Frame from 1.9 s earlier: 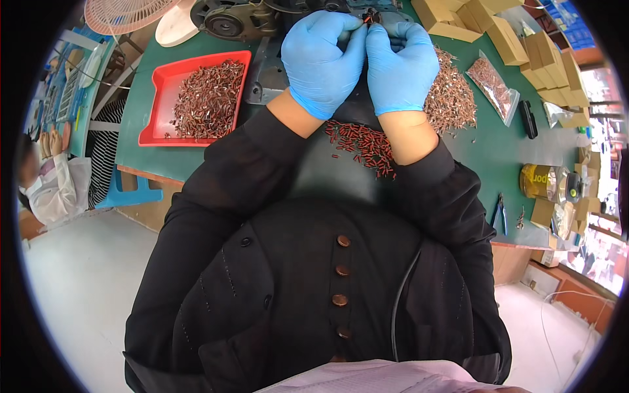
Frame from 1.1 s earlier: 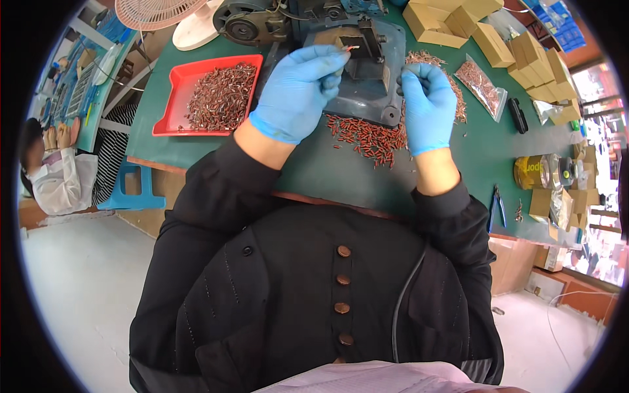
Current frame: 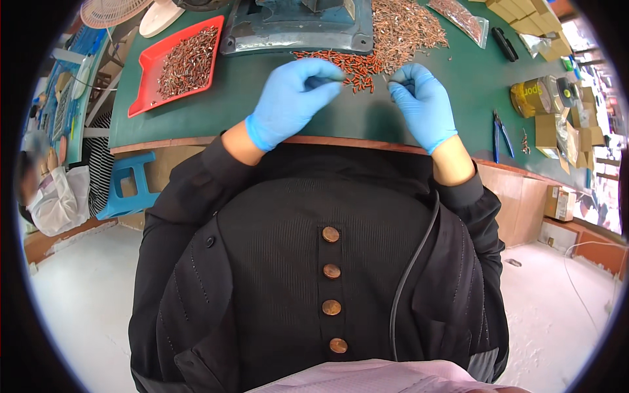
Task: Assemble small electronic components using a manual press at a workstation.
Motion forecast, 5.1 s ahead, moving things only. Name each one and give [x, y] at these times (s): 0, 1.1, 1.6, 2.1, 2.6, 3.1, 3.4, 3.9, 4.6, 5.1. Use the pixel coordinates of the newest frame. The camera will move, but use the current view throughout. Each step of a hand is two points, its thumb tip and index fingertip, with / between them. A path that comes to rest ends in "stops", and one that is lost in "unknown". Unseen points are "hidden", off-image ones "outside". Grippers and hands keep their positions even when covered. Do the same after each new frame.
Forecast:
small copper wire lead: [386, 80] [348, 93] [343, 86] [344, 66] [337, 36] outside outside outside outside outside
small red sleeve: hidden hidden [335, 71] [340, 67] [330, 44] outside outside outside outside outside
left hand: [337, 87]/[339, 76] [306, 78]/[305, 71] [327, 73]/[333, 66] [323, 68]/[328, 57] [319, 54]/[320, 44] outside outside outside outside outside
right hand: [394, 87]/[396, 83] [356, 98]/[356, 97] [354, 93]/[354, 83] [353, 78]/[350, 69] [343, 46]/[344, 38] outside outside outside outside outside

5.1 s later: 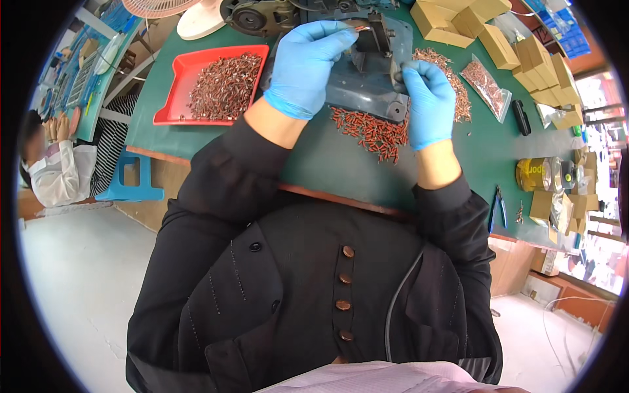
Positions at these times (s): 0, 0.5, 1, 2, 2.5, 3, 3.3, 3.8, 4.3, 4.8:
small red sleeve: hidden hidden hidden hidden hidden hidden hidden [383, 138] [393, 145] [387, 155]
left hand: [351, 36]/[353, 31] [241, 73]/[236, 69] [360, 142]/[369, 132] [382, 157]/[391, 148] [383, 154]/[389, 146] [366, 129]/[365, 125] [365, 129]/[362, 125] [376, 137]/[381, 132] [380, 143]/[391, 134] [381, 158]/[395, 132]
right hand: [406, 69]/[403, 66] [417, 148]/[420, 143] [427, 148]/[430, 143] [405, 152]/[397, 145] [393, 159]/[392, 148] [392, 151]/[392, 147] [393, 150]/[392, 148] [392, 157]/[395, 152] [399, 156]/[404, 150] [395, 154]/[398, 145]

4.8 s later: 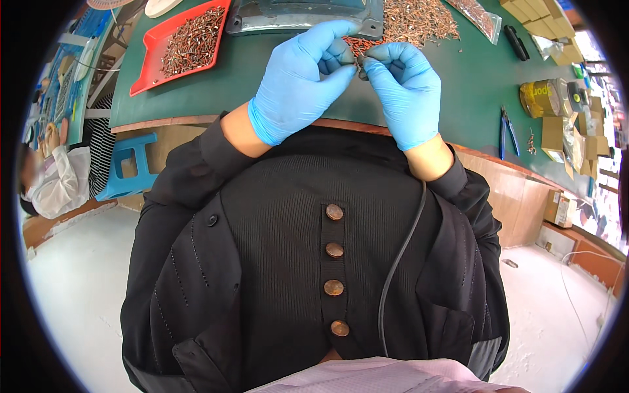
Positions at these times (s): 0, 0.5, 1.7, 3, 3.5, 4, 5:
small copper wire lead: [359, 61] [361, 44] outside outside hidden hidden hidden
small red sleeve: [355, 65] [354, 50] outside outside hidden hidden hidden
left hand: [349, 71]/[359, 34] [350, 66]/[348, 37] outside outside [201, 16]/[199, 14] [323, 63]/[339, 51] [363, 79]/[369, 69]
right hand: [368, 66]/[370, 55] [368, 46]/[372, 38] outside outside [422, 61]/[420, 55] [419, 70]/[419, 63] [379, 80]/[377, 75]

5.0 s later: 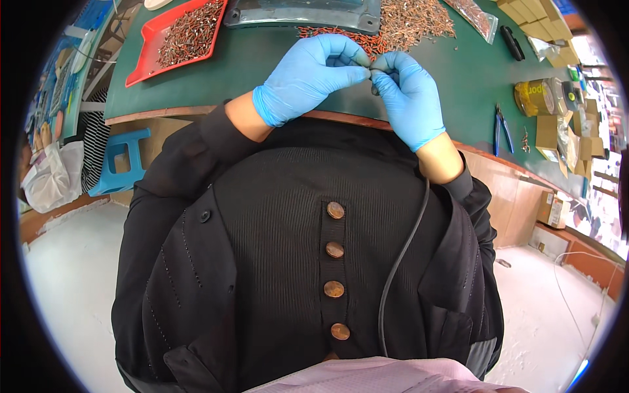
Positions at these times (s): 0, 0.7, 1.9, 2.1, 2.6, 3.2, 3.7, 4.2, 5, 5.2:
small copper wire lead: [371, 69] [364, 74] [346, 67] [354, 60] [355, 46] outside outside outside outside outside
small red sleeve: hidden hidden [340, 46] [347, 57] [350, 50] outside outside outside outside outside
left hand: [360, 71]/[367, 62] [301, 34]/[299, 30] [329, 47]/[344, 35] [335, 61]/[344, 45] [341, 58]/[342, 47] outside outside outside outside outside
right hand: [377, 73]/[375, 69] [374, 77]/[372, 73] [361, 74]/[363, 64] [364, 69]/[365, 60] [361, 49]/[365, 39] outside outside outside outside [396, 2]/outside

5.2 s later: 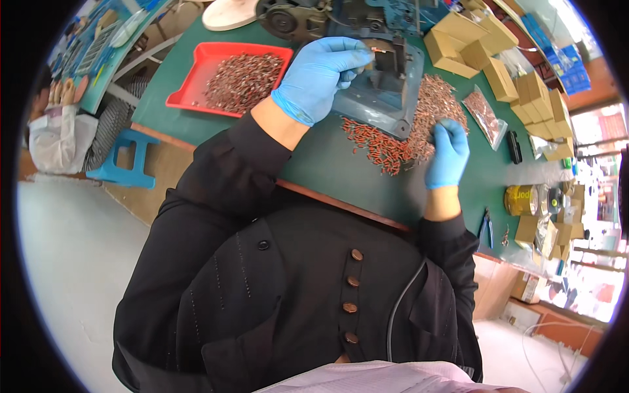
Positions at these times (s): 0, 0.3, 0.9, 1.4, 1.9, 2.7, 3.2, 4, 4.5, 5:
small copper wire lead: hidden hidden hidden hidden hidden [412, 180] [408, 183] [405, 180] [401, 179] [391, 175]
left hand: [363, 54]/[365, 50] [242, 71]/[243, 67] [254, 87]/[258, 77] [291, 69]/[294, 60] [368, 158]/[372, 154] [399, 182]/[407, 171] [398, 184]/[403, 180] [396, 184]/[402, 178] [396, 176]/[402, 167] [368, 137]/[370, 132]
right hand: [437, 127]/[438, 122] [432, 183]/[432, 181] [428, 185]/[428, 183] [421, 178]/[423, 171] [426, 179]/[426, 172] [420, 181]/[417, 175] [410, 187]/[409, 182] [407, 186]/[405, 177] [404, 187]/[400, 186] [395, 180]/[394, 179]

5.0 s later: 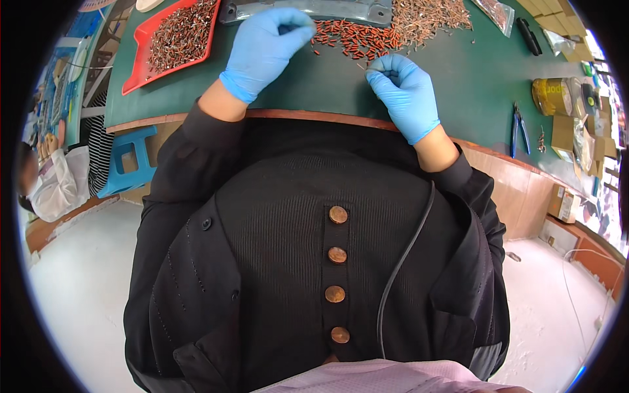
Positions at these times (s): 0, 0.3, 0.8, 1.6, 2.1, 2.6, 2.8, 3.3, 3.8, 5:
small copper wire lead: [362, 67] [358, 69] [361, 62] [362, 38] outside outside outside outside outside hidden
small red sleeve: hidden hidden [355, 48] [359, 45] [331, 5] outside outside outside outside hidden
left hand: [309, 30]/[312, 25] [310, 49]/[313, 41] [339, 48]/[354, 37] [348, 55]/[355, 35] [314, 10]/outside outside outside outside outside [307, 44]/[321, 30]
right hand: [368, 73]/[368, 71] [366, 77]/[366, 74] [371, 73]/[371, 66] [368, 40]/[376, 35] outside outside outside outside outside [428, 61]/[427, 54]

